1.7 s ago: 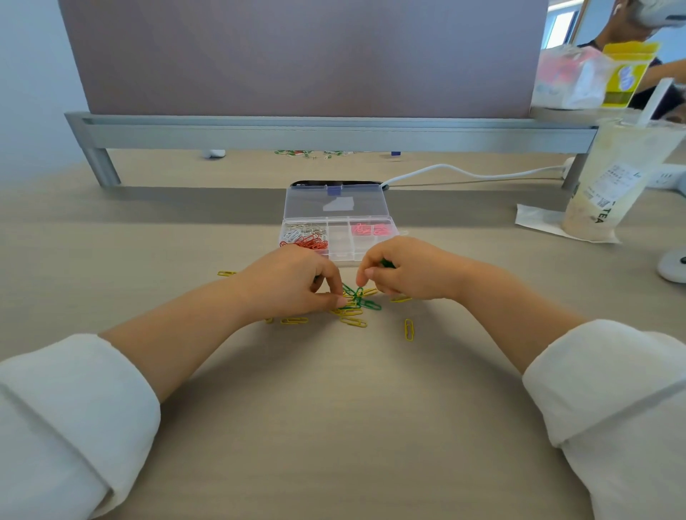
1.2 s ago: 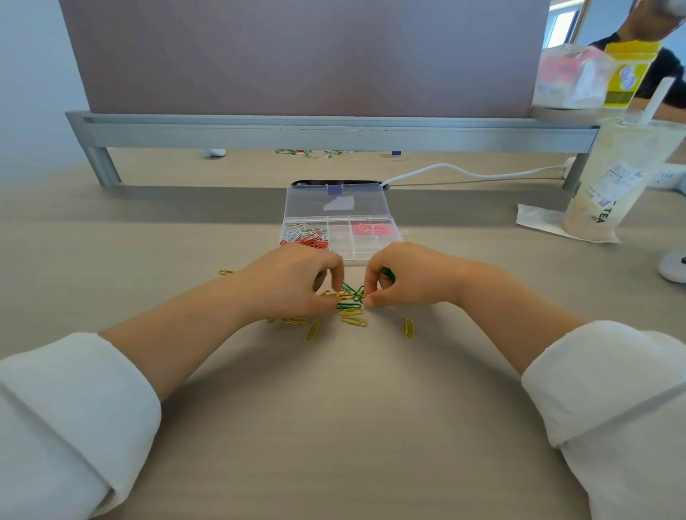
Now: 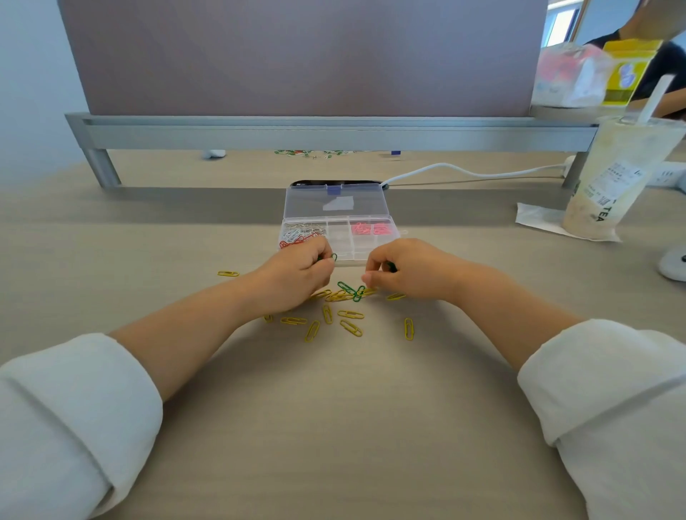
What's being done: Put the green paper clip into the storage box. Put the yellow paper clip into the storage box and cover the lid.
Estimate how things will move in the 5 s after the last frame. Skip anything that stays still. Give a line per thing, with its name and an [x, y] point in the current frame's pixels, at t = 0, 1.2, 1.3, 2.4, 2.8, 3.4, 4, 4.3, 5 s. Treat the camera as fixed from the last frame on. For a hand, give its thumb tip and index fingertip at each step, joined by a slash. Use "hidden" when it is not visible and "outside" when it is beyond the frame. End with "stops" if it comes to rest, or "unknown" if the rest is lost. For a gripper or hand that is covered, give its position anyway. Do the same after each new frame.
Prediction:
bunch of green paper clips: [390, 267] [380, 277] [384, 272] [396, 218] [408, 201] [383, 195] [376, 231] [375, 232] [379, 227]
bunch of green paper clips: [330, 258] [319, 274] [318, 271] [349, 214] [342, 214] [335, 227] hidden hidden hidden
left hand: [332, 259]/[326, 270] [341, 277]/[340, 275] [343, 282]/[346, 273] [362, 209]/[358, 213] [362, 217]/[357, 218] [353, 240]/[359, 225] [350, 237]/[357, 218] [347, 236]/[355, 227] [346, 237]/[355, 227]
right hand: [358, 275]/[368, 284] [366, 278]/[362, 280] [368, 273]/[364, 275] [398, 210]/[395, 215] [383, 190]/[401, 214] [360, 194]/[356, 195] [361, 193]/[357, 198] [373, 176]/[355, 195] [383, 176]/[352, 187]

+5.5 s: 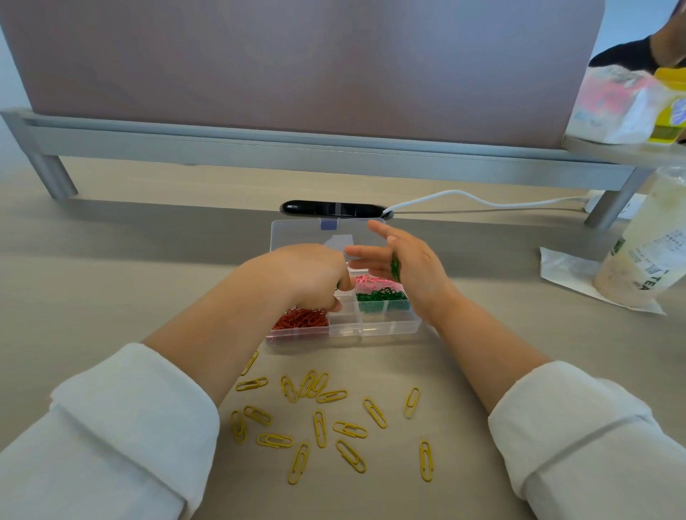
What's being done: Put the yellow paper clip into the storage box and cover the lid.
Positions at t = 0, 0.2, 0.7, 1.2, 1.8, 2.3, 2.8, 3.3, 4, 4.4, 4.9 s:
bunch of green paper clips: hidden hidden hidden [345, 248] [363, 255] [377, 261] [370, 292] [369, 299] stops
left hand: [345, 299]/[354, 282] [345, 299]/[354, 281] [342, 298]/[352, 281] [379, 248]/[361, 269] [391, 212]/[385, 257] [374, 225]/[401, 240] [370, 231]/[399, 233] [381, 227]/[406, 230] [352, 284]/[370, 284] [362, 277]/[375, 282] [332, 278]/[361, 283]
right hand: [390, 240]/[369, 216] [391, 248]/[362, 222] [392, 231]/[372, 243] [389, 283]/[368, 289] [381, 310]/[385, 285] [383, 311]/[383, 284] [384, 309]/[386, 286] [404, 290]/[404, 281] [404, 290]/[385, 294] [385, 308]/[380, 301] [379, 301]/[363, 278]

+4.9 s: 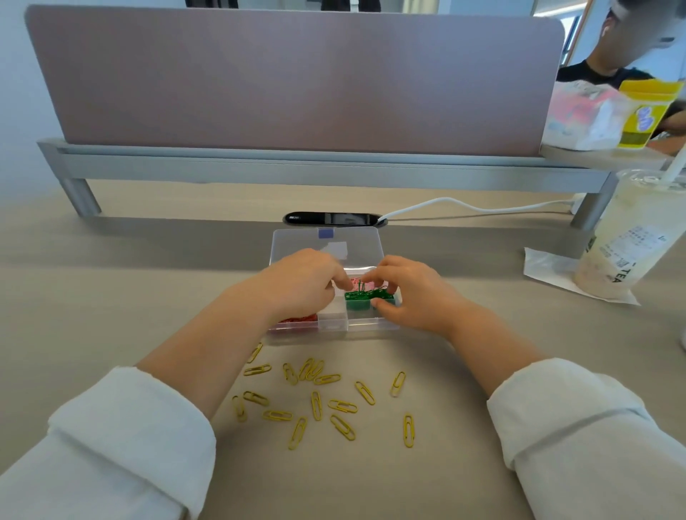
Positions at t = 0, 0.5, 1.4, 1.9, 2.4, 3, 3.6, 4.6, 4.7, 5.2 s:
bunch of yellow paper clips: [318, 396] [318, 396] [318, 396] [318, 396] [318, 396] [301, 406] [318, 388] [352, 361] stops
left hand: [327, 278]/[355, 282] [282, 316]/[290, 316] [213, 332]/[245, 321] [219, 341]/[252, 330] [267, 391]/[237, 379] [288, 459]/[280, 381] [315, 421]/[318, 365] [333, 365]/[340, 343] [333, 362]/[342, 344] [354, 383]/[349, 326]
right hand: [370, 298]/[357, 278] [369, 300]/[356, 290] [345, 347]/[337, 361] [339, 345]/[320, 346] [381, 349]/[413, 384] [352, 431]/[342, 412] [305, 430]/[310, 359] [375, 315]/[379, 310] [373, 311]/[375, 305] [368, 319]/[360, 314]

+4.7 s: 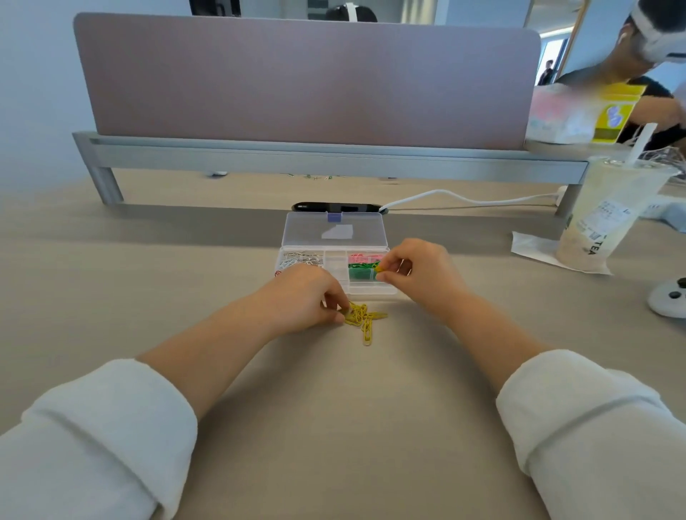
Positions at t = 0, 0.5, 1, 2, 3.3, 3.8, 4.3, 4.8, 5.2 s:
bunch of yellow paper clips: [359, 316] [359, 316] [359, 317] [357, 318] [360, 314] [364, 313] [365, 293] [367, 299] [365, 310]
left hand: [343, 314]/[350, 302] [362, 329]/[356, 287] [341, 301]/[343, 298] [341, 348]/[331, 309] [341, 330]/[344, 312] [355, 316]/[355, 314] [356, 277]/[355, 276] [351, 299]/[358, 289] [355, 333]/[352, 327]
right hand: [378, 273]/[379, 269] [373, 282]/[365, 279] [370, 288]/[355, 282] [364, 343]/[356, 296] [368, 277]/[364, 270] [376, 277]/[381, 285] [378, 277]/[380, 287] [375, 280]/[375, 282] [373, 315]/[365, 302]

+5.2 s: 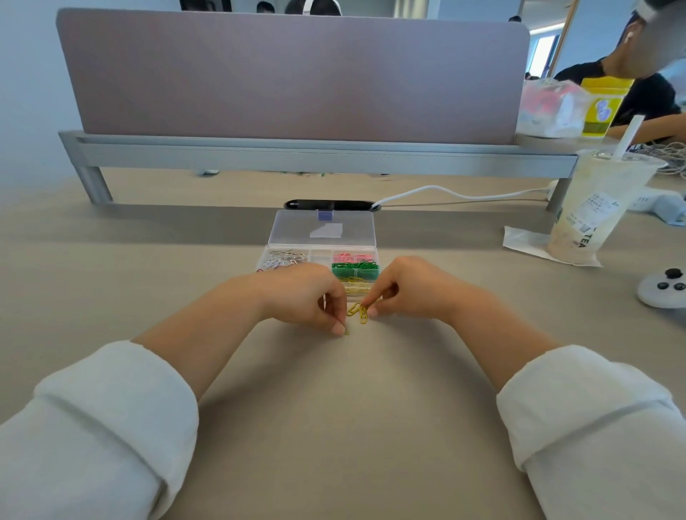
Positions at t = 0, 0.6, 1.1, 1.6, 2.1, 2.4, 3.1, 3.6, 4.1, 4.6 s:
bunch of yellow paper clips: [357, 306] [369, 300] [365, 302] [362, 305] [369, 330] [369, 330] [357, 280] [353, 283] hidden hidden
left hand: [346, 329]/[343, 323] [379, 315]/[362, 297] [358, 305]/[358, 290] [352, 316]/[351, 313] [365, 342]/[378, 326] [366, 333]/[373, 331] [355, 254]/[355, 252] [322, 241]/[331, 239] [284, 230]/[266, 219] [282, 199]/[292, 219]
right hand: [364, 311]/[356, 299] [381, 293]/[384, 297] [374, 299]/[373, 301] [375, 299]/[376, 304] [373, 300]/[374, 303] [374, 299]/[375, 302] [379, 261]/[374, 270] [353, 287]/[349, 265] [338, 285]/[339, 282] [327, 290]/[347, 285]

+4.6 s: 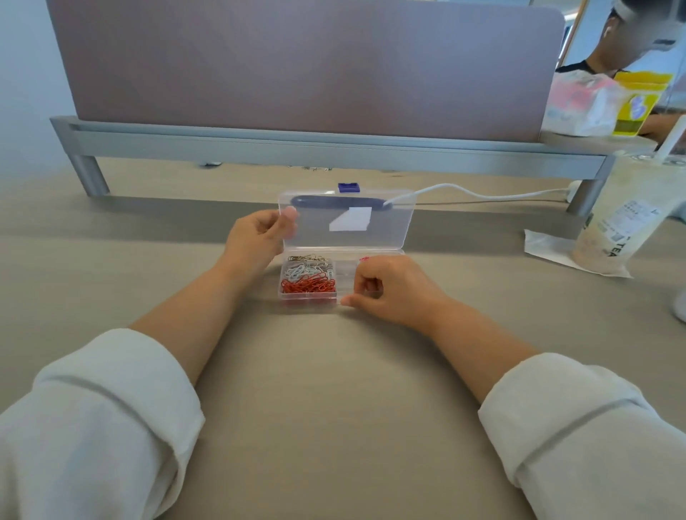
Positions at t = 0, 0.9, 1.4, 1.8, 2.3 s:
clear plastic storage box with hinged lid: [345, 253] [348, 274] [348, 277] [348, 276] [351, 254]
left hand: [293, 199]/[302, 220] [316, 282]/[325, 282] [319, 299]/[333, 268] [320, 296]/[332, 270] [319, 262]/[317, 258]
right hand: [340, 299]/[361, 295] [377, 246]/[373, 252] [347, 294]/[364, 274] [349, 292]/[362, 269] [389, 269]/[379, 260]

